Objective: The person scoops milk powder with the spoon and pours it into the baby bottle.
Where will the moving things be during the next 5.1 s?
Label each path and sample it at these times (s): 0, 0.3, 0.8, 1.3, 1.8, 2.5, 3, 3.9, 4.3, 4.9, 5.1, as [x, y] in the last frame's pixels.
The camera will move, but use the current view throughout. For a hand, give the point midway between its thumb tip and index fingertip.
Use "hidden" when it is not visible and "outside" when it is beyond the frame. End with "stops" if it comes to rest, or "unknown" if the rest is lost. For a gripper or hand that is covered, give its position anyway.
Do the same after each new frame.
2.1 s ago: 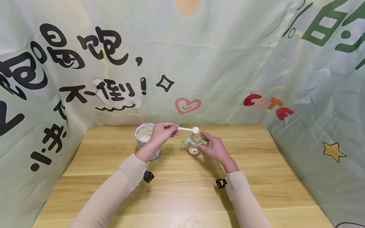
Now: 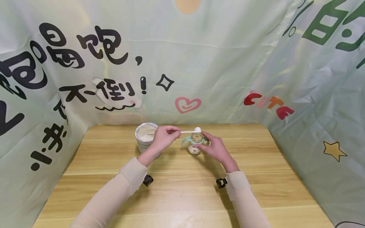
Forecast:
white plastic measuring spoon: [190, 132] [190, 133] [191, 134] [190, 133] [188, 129] [190, 133] [190, 135] [190, 136] [189, 131] [174, 123] [170, 123]
left hand: [184, 132] [183, 135] [183, 136] [182, 133] [180, 128] [182, 136] [182, 138] [183, 135] [180, 130] [164, 122] [159, 122]
right hand: [201, 139] [201, 139] [201, 139] [201, 139] [201, 139] [201, 139] [201, 139] [201, 139] [201, 138] [194, 132] [190, 131]

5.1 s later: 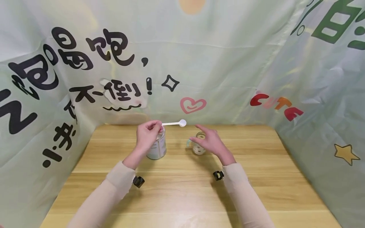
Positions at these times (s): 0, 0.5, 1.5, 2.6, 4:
white plastic measuring spoon: [175, 124] [158, 122] [145, 127] [145, 135] [149, 135]
left hand: [164, 123] [147, 122] [134, 127] [142, 129] [147, 134]
right hand: [195, 131] [187, 131] [164, 133] [161, 133] [161, 132]

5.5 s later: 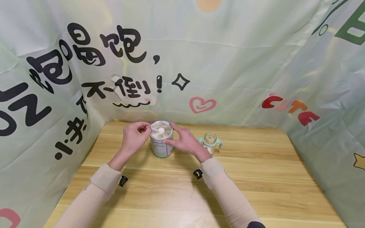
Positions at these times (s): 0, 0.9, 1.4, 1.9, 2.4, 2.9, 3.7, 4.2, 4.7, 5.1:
left hand: [152, 127] [153, 129] [154, 130] [150, 125] [149, 124] [150, 124] [143, 122] [144, 125] [146, 125] [150, 124]

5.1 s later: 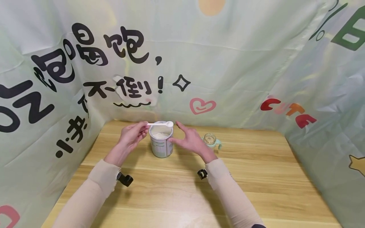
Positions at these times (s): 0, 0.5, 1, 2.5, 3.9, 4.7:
white plastic measuring spoon: [160, 124] [168, 123] [176, 122] [199, 129] [203, 133] [203, 136]
left hand: [151, 124] [158, 122] [167, 121] [191, 126] [196, 132] [196, 137]
right hand: [175, 130] [183, 129] [192, 129] [211, 133] [211, 139] [211, 139]

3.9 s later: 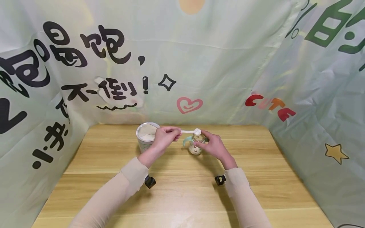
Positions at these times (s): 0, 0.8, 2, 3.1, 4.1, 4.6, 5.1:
white plastic measuring spoon: [190, 132] [191, 134] [192, 134] [181, 127] [160, 123] [149, 125] [144, 128]
left hand: [184, 131] [184, 136] [184, 136] [171, 125] [149, 122] [139, 124] [133, 127]
right hand: [199, 137] [199, 137] [199, 137] [196, 134] [181, 130] [172, 131] [164, 132]

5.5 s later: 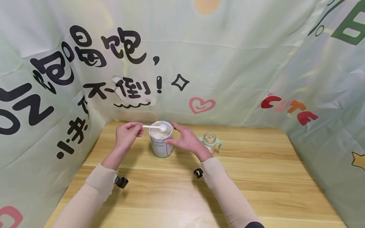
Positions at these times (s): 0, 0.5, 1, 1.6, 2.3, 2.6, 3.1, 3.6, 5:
left hand: [145, 125] [146, 126] [151, 127] [155, 130] [156, 131] [155, 132] [153, 127] stops

